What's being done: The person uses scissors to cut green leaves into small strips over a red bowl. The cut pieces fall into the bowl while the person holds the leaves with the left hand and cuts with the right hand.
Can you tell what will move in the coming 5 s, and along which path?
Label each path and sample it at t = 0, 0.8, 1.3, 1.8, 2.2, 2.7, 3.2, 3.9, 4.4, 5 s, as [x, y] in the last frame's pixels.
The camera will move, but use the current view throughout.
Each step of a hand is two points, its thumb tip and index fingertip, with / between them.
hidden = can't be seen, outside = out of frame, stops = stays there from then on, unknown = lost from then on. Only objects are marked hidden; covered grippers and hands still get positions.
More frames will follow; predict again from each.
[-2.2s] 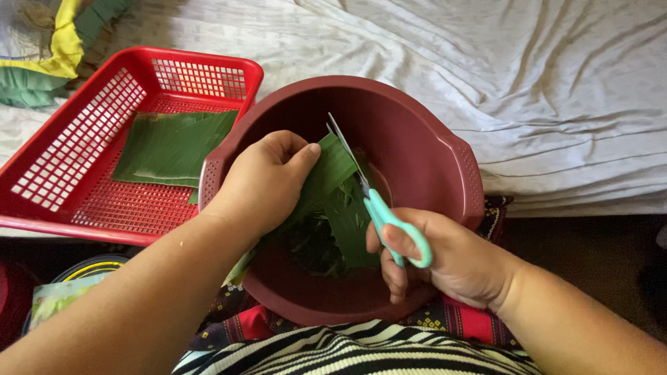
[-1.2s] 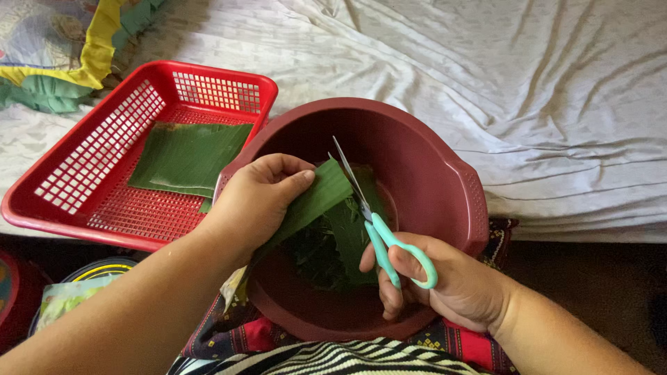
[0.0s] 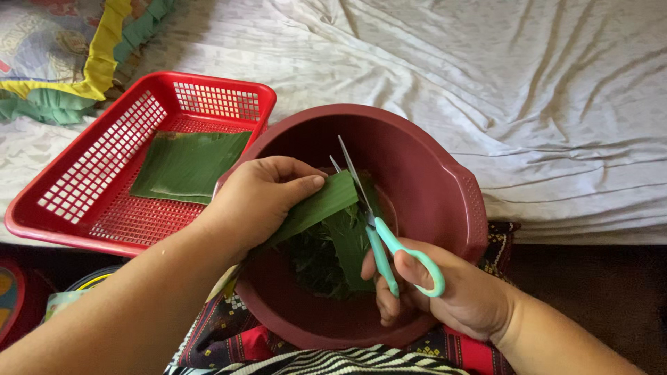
long folded banana leaf strip: [307, 213] [312, 219] [315, 226] [309, 214] [312, 218] [313, 226] [316, 229] [320, 236] [315, 230] [305, 222]
left hand: [320, 181]/[324, 183] [333, 187]/[330, 186] [332, 193]/[330, 191] [321, 177]/[324, 172] [326, 183]/[328, 175] [331, 189]/[333, 182] [332, 195]/[336, 189] [337, 199]/[343, 196] [329, 189]/[334, 190] [310, 183]/[312, 182]
right hand: [400, 251]/[366, 274] [395, 249]/[370, 274] [386, 251]/[371, 275] [399, 246]/[367, 276] [410, 245]/[374, 276] [403, 252]/[375, 277] [392, 258]/[374, 280] [396, 251]/[375, 278] [401, 239]/[372, 269] [383, 272]/[365, 267]

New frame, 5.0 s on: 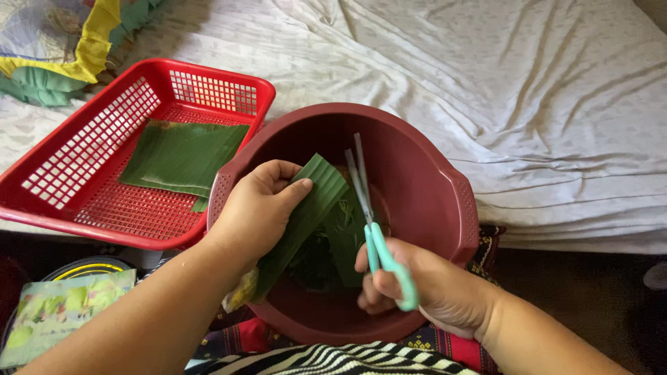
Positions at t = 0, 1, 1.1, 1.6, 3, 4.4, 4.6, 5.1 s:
long folded banana leaf strip: [300, 221] [297, 209] [297, 211] [301, 216] [311, 231] [305, 217] [302, 220] [303, 224]
left hand: [307, 182]/[309, 181] [308, 174]/[308, 167] [313, 176]/[312, 167] [315, 185]/[314, 174] [327, 191]/[329, 194] [321, 176]/[326, 186] [320, 177]/[323, 185] [325, 181]/[321, 194]
right hand: [377, 273]/[359, 268] [388, 257]/[361, 272] [386, 259]/[362, 272] [376, 260]/[366, 274] [374, 261]/[362, 274] [382, 252]/[375, 269] [384, 257]/[381, 272] [405, 264]/[383, 276]

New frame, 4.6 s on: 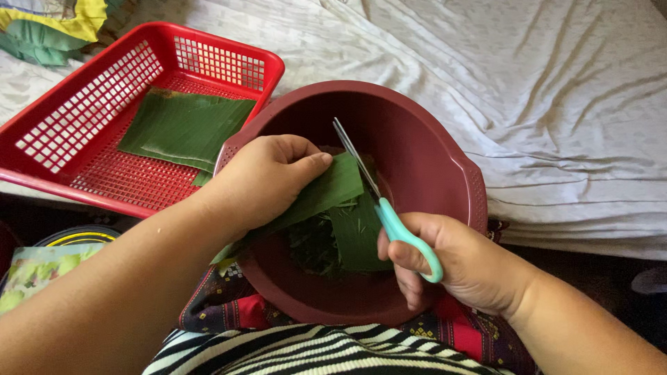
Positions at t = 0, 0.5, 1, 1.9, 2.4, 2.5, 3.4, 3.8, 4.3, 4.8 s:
mint-handled scissors: [381, 204] [384, 209] [377, 207] [377, 208] [377, 205] [377, 203] [381, 203] [372, 221] [380, 206] [373, 210]
left hand: [329, 158]/[331, 167] [334, 162]/[328, 176] [335, 163]/[330, 174] [322, 153]/[316, 164] [328, 151]/[321, 160] [335, 153]/[325, 156] [319, 159]/[322, 153] [312, 154]/[312, 147] [317, 159]/[316, 150] [318, 170]/[317, 161]
right hand: [391, 245]/[384, 260] [416, 252]/[386, 264] [388, 249]/[378, 262] [399, 249]/[377, 263] [382, 247]/[366, 258] [381, 245]/[367, 257] [393, 234]/[360, 249] [391, 256]/[373, 276] [404, 232]/[371, 258] [381, 237]/[369, 266]

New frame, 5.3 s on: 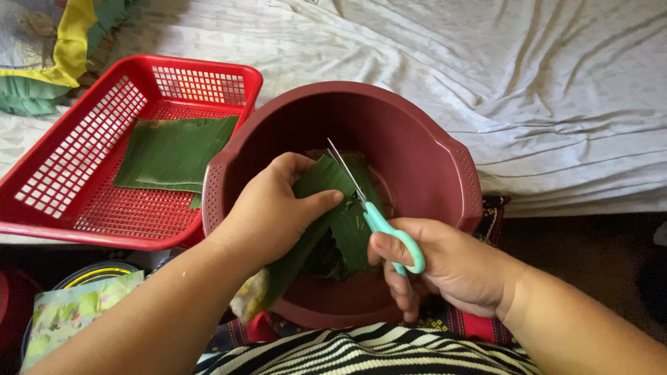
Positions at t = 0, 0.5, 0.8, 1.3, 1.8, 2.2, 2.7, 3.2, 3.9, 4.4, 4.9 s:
mint-handled scissors: [369, 208] [389, 192] [377, 209] [371, 203] [369, 202] [371, 199] [372, 207] [369, 205] [381, 206] [380, 207] [374, 203]
long folded banana leaf strip: [307, 228] [297, 217] [300, 212] [303, 213] [303, 211] [303, 209] [300, 211] [300, 213] [278, 202] [280, 190] [280, 198]
left hand: [332, 200]/[315, 171] [308, 171]/[321, 171] [314, 167]/[318, 174] [319, 166]/[324, 177] [320, 164]/[326, 180] [319, 163]/[326, 179] [323, 162]/[330, 177] [320, 166]/[326, 180] [278, 173]/[276, 189] [273, 160]/[273, 174] [276, 169]/[276, 182]
right hand: [380, 234]/[379, 263] [408, 218]/[385, 243] [398, 239]/[383, 261] [390, 234]/[379, 257] [384, 235]/[380, 258] [381, 236]/[379, 255] [404, 242]/[378, 263] [384, 243]/[381, 263] [404, 232]/[386, 258] [409, 232]/[381, 259] [404, 229]/[380, 258]

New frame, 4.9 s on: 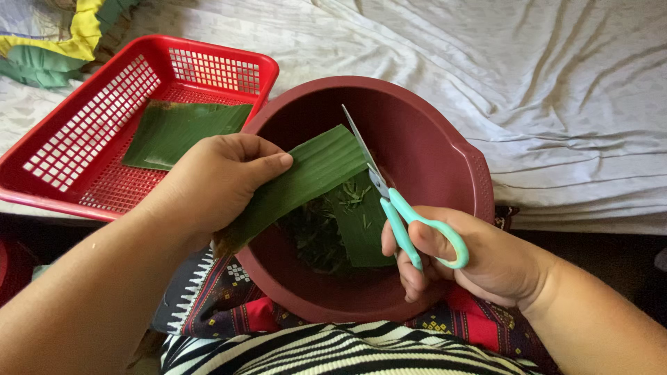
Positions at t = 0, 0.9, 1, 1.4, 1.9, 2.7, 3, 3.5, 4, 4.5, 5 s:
mint-handled scissors: [389, 195] [386, 191] [387, 190] [388, 197] [387, 192] [373, 198] [373, 194] [373, 198] [374, 198] [374, 199] [381, 197]
long folded banana leaf strip: [293, 184] [294, 189] [295, 187] [292, 180] [294, 178] [292, 180] [292, 168] [290, 171] [292, 174] [292, 176] [294, 160]
left hand: [291, 154]/[289, 168] [294, 157]/[294, 172] [291, 157]/[290, 173] [286, 153]/[283, 167] [285, 155]/[286, 166] [293, 156]/[292, 171] [301, 140]/[294, 150] [302, 146]/[294, 152] [305, 149]/[297, 157] [307, 152]/[297, 160] [298, 132]/[297, 143]
right hand: [419, 223]/[389, 251] [404, 225]/[394, 248] [396, 224]/[392, 246] [422, 222]/[387, 251] [408, 224]/[389, 249] [372, 235]/[369, 252] [367, 233]/[365, 249] [382, 227]/[360, 250] [381, 231]/[363, 250] [375, 236]/[367, 254] [407, 220]/[362, 247]

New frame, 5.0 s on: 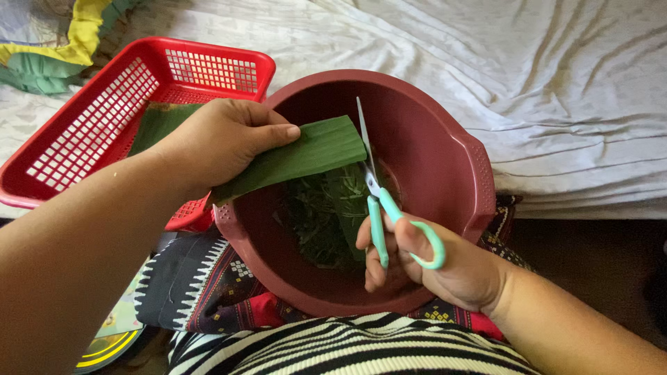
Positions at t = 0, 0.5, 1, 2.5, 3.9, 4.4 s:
long folded banana leaf strip: [292, 159] [292, 162] [292, 168] [286, 154] [298, 173] [304, 192]
left hand: [295, 132]/[295, 143] [296, 137]/[295, 144] [297, 141]/[298, 150] [287, 126]/[284, 131] [310, 142]/[300, 154] [319, 161]/[310, 176]
right hand: [403, 216]/[361, 244] [401, 227]/[373, 246] [381, 235]/[370, 250] [400, 225]/[362, 252] [396, 229]/[369, 245] [405, 225]/[369, 246]

